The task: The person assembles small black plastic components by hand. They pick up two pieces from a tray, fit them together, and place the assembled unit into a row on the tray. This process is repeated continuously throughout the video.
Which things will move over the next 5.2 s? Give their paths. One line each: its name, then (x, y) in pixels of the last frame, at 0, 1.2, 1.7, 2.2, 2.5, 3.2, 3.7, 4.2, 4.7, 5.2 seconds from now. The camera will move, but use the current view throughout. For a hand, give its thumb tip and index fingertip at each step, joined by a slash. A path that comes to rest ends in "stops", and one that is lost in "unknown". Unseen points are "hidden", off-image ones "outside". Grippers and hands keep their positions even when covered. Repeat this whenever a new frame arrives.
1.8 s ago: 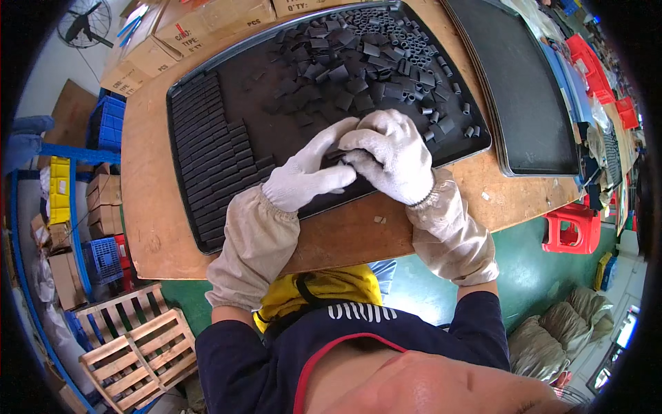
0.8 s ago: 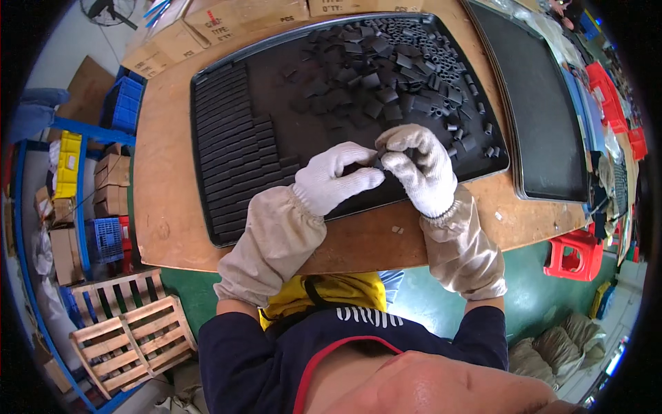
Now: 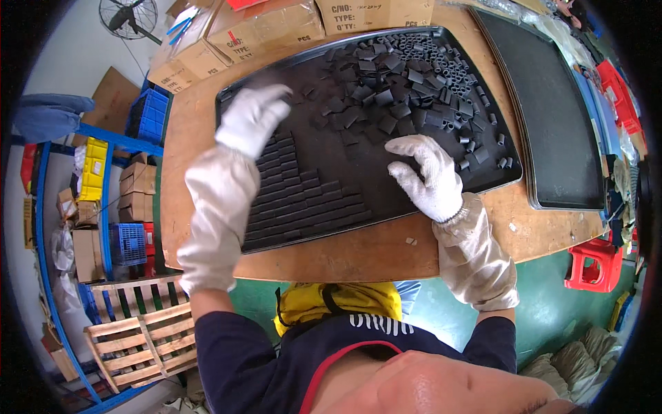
left hand: (284, 109)/(287, 92) (246, 85)/(246, 79) (306, 86)/(310, 65) (380, 132)/(386, 113) (387, 149)/(395, 125) (385, 144)/(389, 143) (392, 149)/(394, 143) (269, 82)/(263, 76) (253, 80)/(245, 77) (249, 65)/(248, 66)
right hand: (392, 169)/(394, 150) (430, 129)/(432, 117) (439, 129)/(444, 119) (403, 152)/(402, 131) (407, 149)/(404, 134) (414, 144)/(423, 130) (405, 153)/(408, 139) (396, 154)/(398, 135) stops

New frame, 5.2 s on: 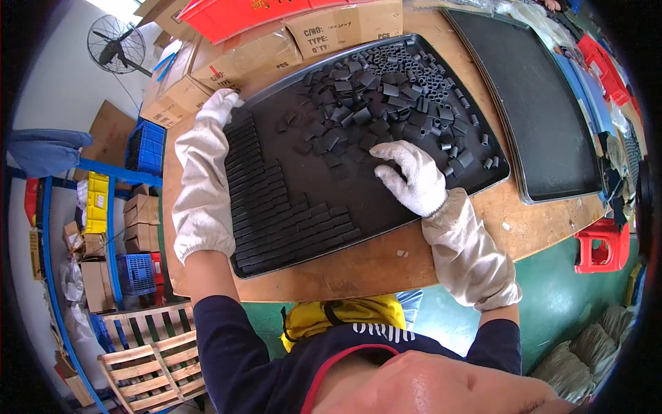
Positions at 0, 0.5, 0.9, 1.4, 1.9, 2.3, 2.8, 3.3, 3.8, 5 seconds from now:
left hand: (236, 94)/(236, 95) (222, 102)/(218, 102) (232, 98)/(232, 99) (234, 97)/(234, 96) (244, 95)/(245, 94) (263, 159)/(268, 149) (231, 116)/(242, 104) (235, 120)/(252, 109) (277, 139)/(271, 113) (378, 174)/(391, 160)
right hand: (381, 170)/(379, 153) (379, 171)/(376, 154) (381, 171)/(378, 154) (379, 172)/(377, 155) (380, 171)/(377, 155) (381, 170)/(378, 154) (379, 172)/(376, 156) (382, 172)/(378, 156) (380, 170)/(377, 154) (390, 176)/(394, 166)

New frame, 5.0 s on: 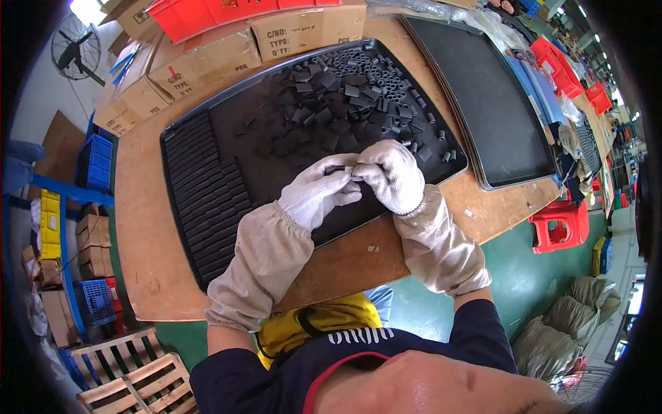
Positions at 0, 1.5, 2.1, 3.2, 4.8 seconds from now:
left hand: (345, 172)/(356, 159) (330, 172)/(340, 163) (343, 177)/(340, 164) (338, 166)/(336, 159) (344, 180)/(346, 169)
right hand: (358, 173)/(361, 163) (407, 146)/(402, 134) (362, 171)/(362, 153) (356, 170)/(353, 158) (414, 139)/(409, 115)

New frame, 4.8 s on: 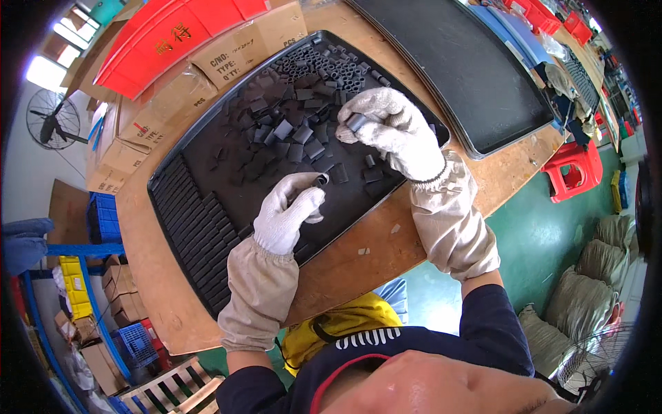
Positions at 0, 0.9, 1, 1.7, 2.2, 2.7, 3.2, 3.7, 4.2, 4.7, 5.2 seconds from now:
small black plastic sleeve assembly: (321, 181) (317, 170) (314, 167) hidden hidden hidden hidden hidden hidden hidden hidden
small black plastic tube: (356, 122) (332, 149) (332, 145) (340, 141) hidden hidden hidden hidden hidden hidden hidden
small black plastic sleeve assembly: hidden hidden hidden hidden (303, 172) (310, 184) (318, 175) (314, 168) (312, 173) hidden hidden
left hand: (314, 190)/(317, 177) (310, 180)/(315, 167) (306, 179)/(310, 166) (203, 186)/(188, 175) (278, 166)/(303, 154) (305, 186)/(299, 150) (315, 186)/(311, 171) (308, 182)/(306, 168) (309, 183)/(311, 172) (238, 207)/(230, 197) (247, 229)/(257, 217)
right hand: (367, 132)/(356, 107) (336, 154)/(329, 139) (336, 149)/(330, 134) (329, 152)/(324, 135) (320, 177)/(305, 154) (325, 186)/(308, 179) (324, 177)/(313, 164) (328, 161)/(324, 146) (322, 177)/(315, 164) (318, 177)/(309, 160) (322, 166)/(315, 156)

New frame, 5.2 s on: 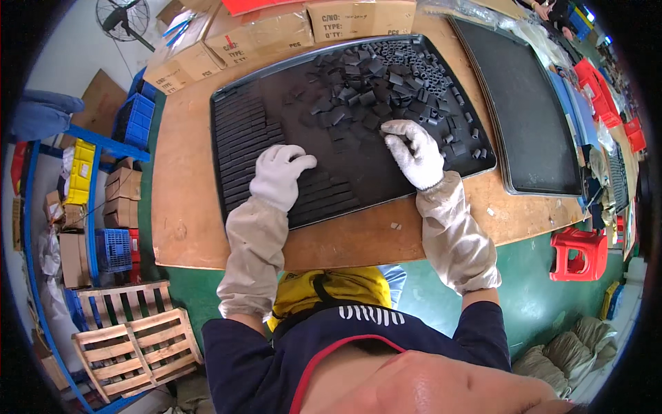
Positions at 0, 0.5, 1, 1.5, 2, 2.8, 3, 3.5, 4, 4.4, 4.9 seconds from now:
large black tray of parts: (343, 128) (343, 128) (340, 128) (335, 131) stops
left hand: (297, 167)/(312, 160) (292, 145)/(298, 133) (263, 139)/(257, 117) (228, 193)/(223, 179) (210, 177)/(203, 165) (334, 133)/(340, 94) (364, 108)/(370, 83) (338, 104)/(347, 90) (345, 106)/(356, 90) (381, 137)/(400, 124) (301, 109)/(298, 85)
right hand: (389, 141)/(388, 130) (410, 156)/(409, 150) (487, 157)/(497, 143) (491, 155)/(493, 139) (479, 177)/(486, 164) (473, 170)/(482, 156) (435, 133)/(437, 113) (434, 137)/(428, 125) (426, 135)/(419, 121) (419, 151)/(412, 134) (419, 171)/(420, 158)

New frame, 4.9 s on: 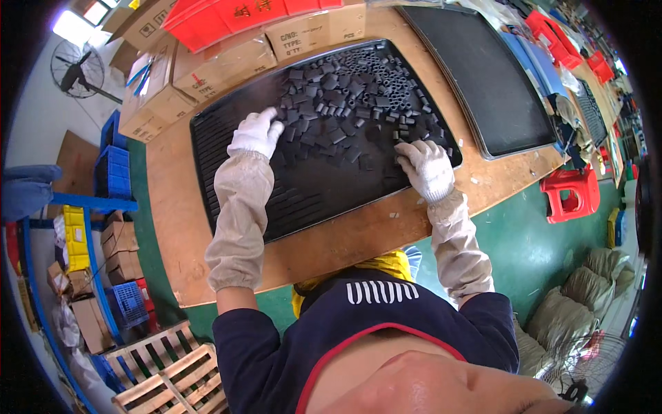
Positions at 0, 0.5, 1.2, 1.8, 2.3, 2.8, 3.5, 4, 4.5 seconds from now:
small black plastic sleeve assembly: hidden hidden (349, 142) (343, 151) (351, 160) (350, 162) hidden hidden hidden
flat black plastic sleeve: hidden hidden (347, 158) (327, 170) (333, 184) (331, 186) (325, 177) (324, 170) (330, 182)
left hand: (283, 130)/(274, 108) (303, 125)/(306, 107) (337, 150)/(347, 136) (325, 147)/(337, 143) (342, 164)/(349, 159) (343, 165)/(348, 162) (332, 153)/(341, 149) (320, 146)/(337, 145) (332, 154)/(349, 154)
right hand: (403, 161)/(401, 150) (403, 155)/(398, 143) (362, 149)/(364, 138) (353, 154)/(350, 146) (362, 160)/(366, 150) (353, 166)/(358, 159) (358, 192)/(354, 179) (361, 205)/(344, 198) (348, 183)/(340, 167)

